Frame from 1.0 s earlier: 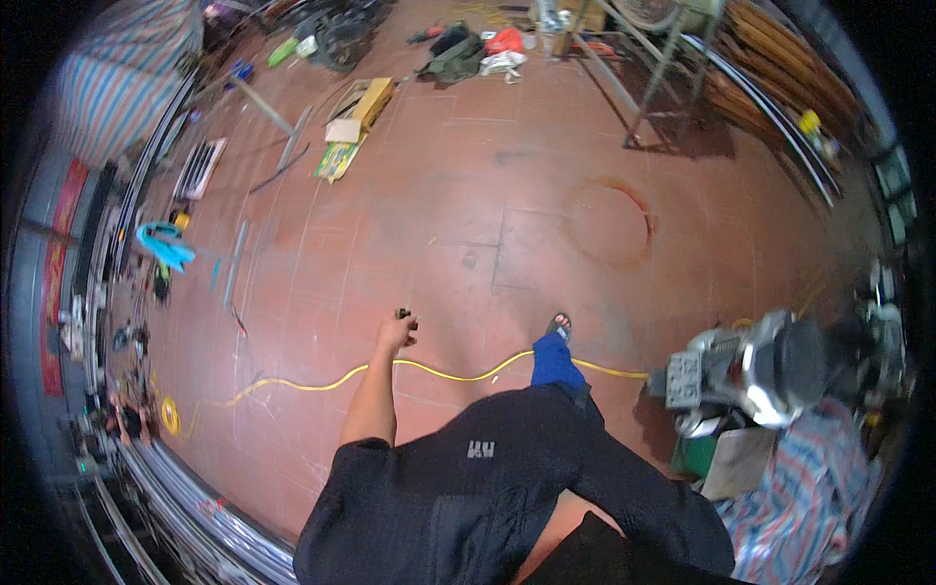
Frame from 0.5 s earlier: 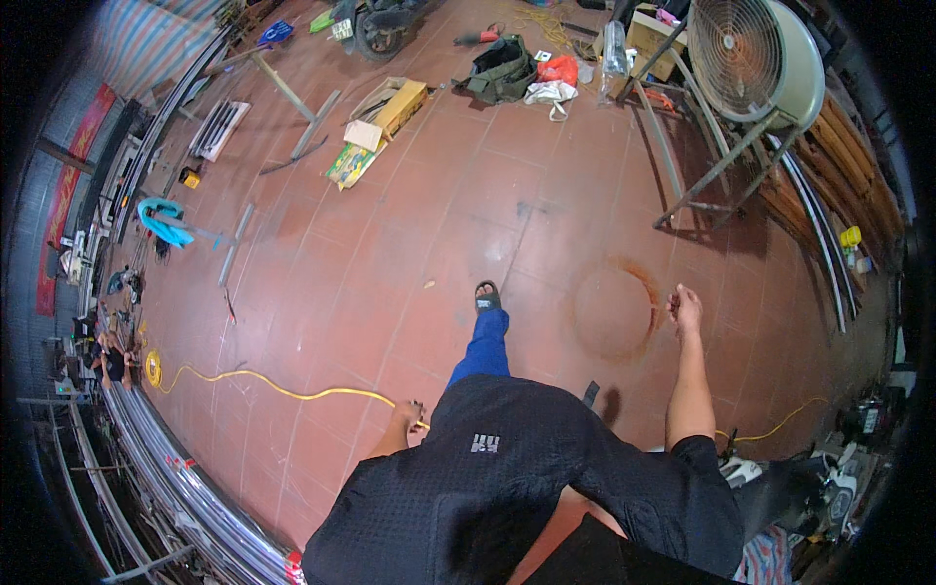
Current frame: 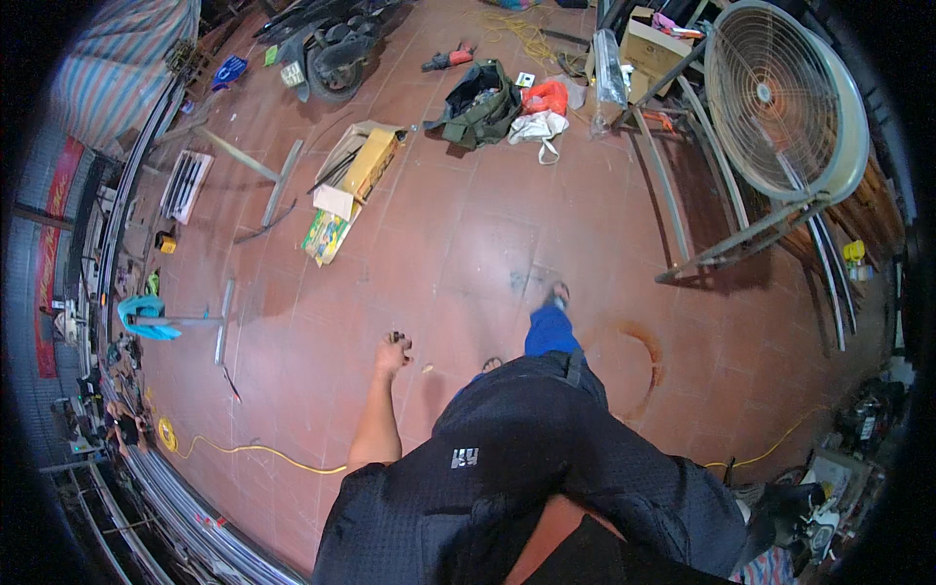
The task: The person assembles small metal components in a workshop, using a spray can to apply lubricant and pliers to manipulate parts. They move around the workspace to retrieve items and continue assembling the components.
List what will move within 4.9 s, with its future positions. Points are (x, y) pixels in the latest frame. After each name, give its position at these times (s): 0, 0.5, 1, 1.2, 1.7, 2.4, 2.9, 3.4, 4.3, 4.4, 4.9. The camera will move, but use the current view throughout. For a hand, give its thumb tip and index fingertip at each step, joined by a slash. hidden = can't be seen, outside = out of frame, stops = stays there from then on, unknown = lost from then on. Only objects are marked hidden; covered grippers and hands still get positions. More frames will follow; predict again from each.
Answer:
small dark metal parts: (398, 339) (433, 286) (390, 204) (356, 150) (387, 175) (354, 156) (446, 151) (573, 213) (805, 286) (805, 275) (783, 214)
left hand: (408, 341)/(404, 341) (440, 283)/(437, 288) (398, 202)/(395, 208) (364, 147)/(362, 152) (393, 173)/(395, 177) (357, 153)/(358, 156) (448, 150)/(447, 153) (563, 223)/(562, 217) (810, 293)/(802, 294) (809, 280)/(803, 280) (785, 212)/(783, 215)
right hand: (605, 406)/(601, 419) (652, 145)/(648, 159) (583, 152)/(586, 163) (563, 142)/(568, 155) (559, 62)/(561, 69) (584, 168)/(588, 177) (611, 351)/(617, 344) (634, 418)/(639, 417) (776, 426)/(770, 425) (811, 406)/(808, 405) (833, 304)/(830, 308)

